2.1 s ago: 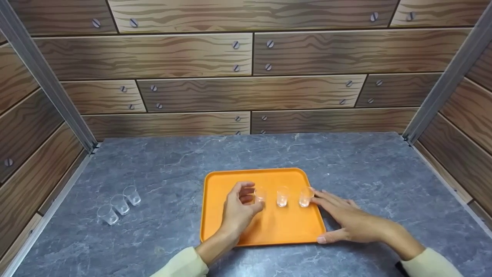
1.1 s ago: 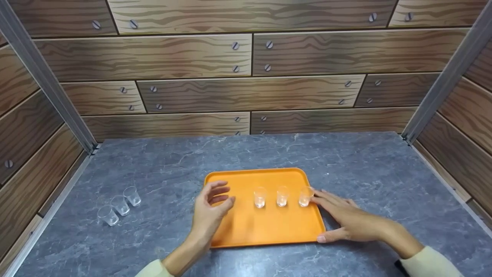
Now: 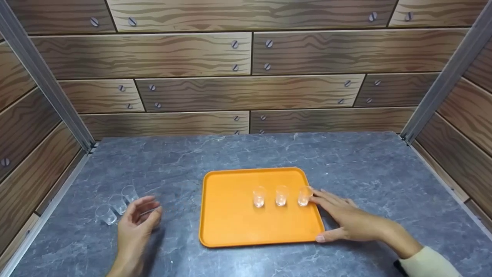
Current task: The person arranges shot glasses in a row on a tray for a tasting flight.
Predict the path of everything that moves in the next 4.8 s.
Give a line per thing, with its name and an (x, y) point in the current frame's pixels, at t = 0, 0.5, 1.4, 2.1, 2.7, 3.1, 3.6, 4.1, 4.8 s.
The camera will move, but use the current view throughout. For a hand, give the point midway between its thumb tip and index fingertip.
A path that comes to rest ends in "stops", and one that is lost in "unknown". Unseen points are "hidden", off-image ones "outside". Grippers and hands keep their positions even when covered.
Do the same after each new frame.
clear shot glass: (106, 215) (106, 215) (106, 215) (106, 215) (107, 217) (107, 219) (113, 217) (127, 212) (157, 205)
left hand: (168, 205) (140, 212) (117, 210) (118, 211) (120, 215) (120, 214) (126, 209) (140, 205) (172, 198)

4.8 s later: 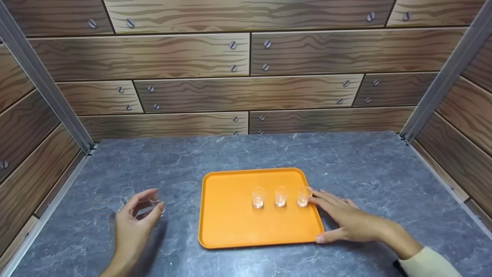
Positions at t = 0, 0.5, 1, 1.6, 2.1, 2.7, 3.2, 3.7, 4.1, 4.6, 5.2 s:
clear shot glass: (156, 206) (183, 201) (204, 199) (221, 199) (231, 199) (238, 199) stops
left hand: (171, 199) (195, 197) (216, 196) (233, 197) (242, 198) (249, 196) (249, 196) (247, 197) (243, 196) (227, 195) (195, 197)

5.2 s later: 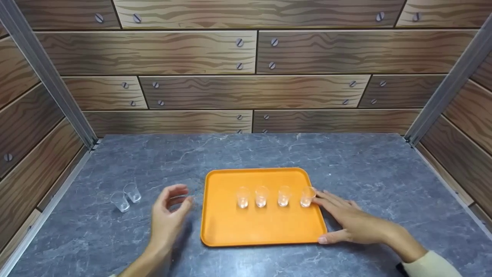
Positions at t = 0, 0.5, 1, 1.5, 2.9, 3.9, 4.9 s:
clear shot glass: (120, 202) (120, 202) (120, 202) (120, 202) (124, 206) (132, 202) (171, 200)
left hand: (198, 195) (165, 200) (134, 204) (129, 199) (136, 201) (145, 198) (184, 195)

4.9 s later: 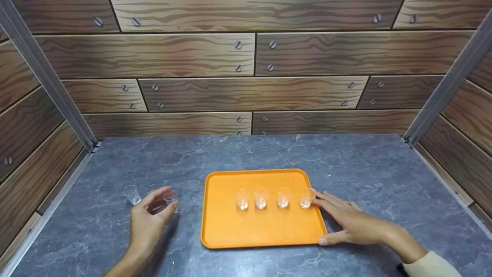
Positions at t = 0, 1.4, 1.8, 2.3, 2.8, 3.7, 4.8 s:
clear shot glass: (171, 202) (215, 198) (220, 200) stops
left hand: (184, 197) (227, 196) (232, 197) (235, 197) (234, 196) (225, 195) (170, 200)

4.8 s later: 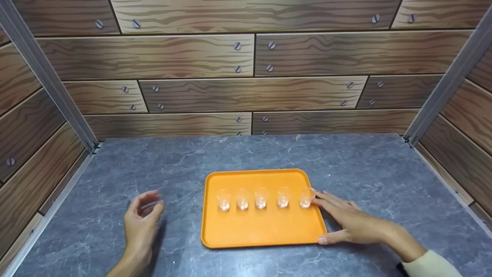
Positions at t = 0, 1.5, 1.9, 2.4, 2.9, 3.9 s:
clear shot glass: (133, 195) (133, 195) (136, 197) (141, 200) (152, 198) hidden
left hand: (170, 200) (144, 191) (148, 192) (153, 195) (165, 195) unknown

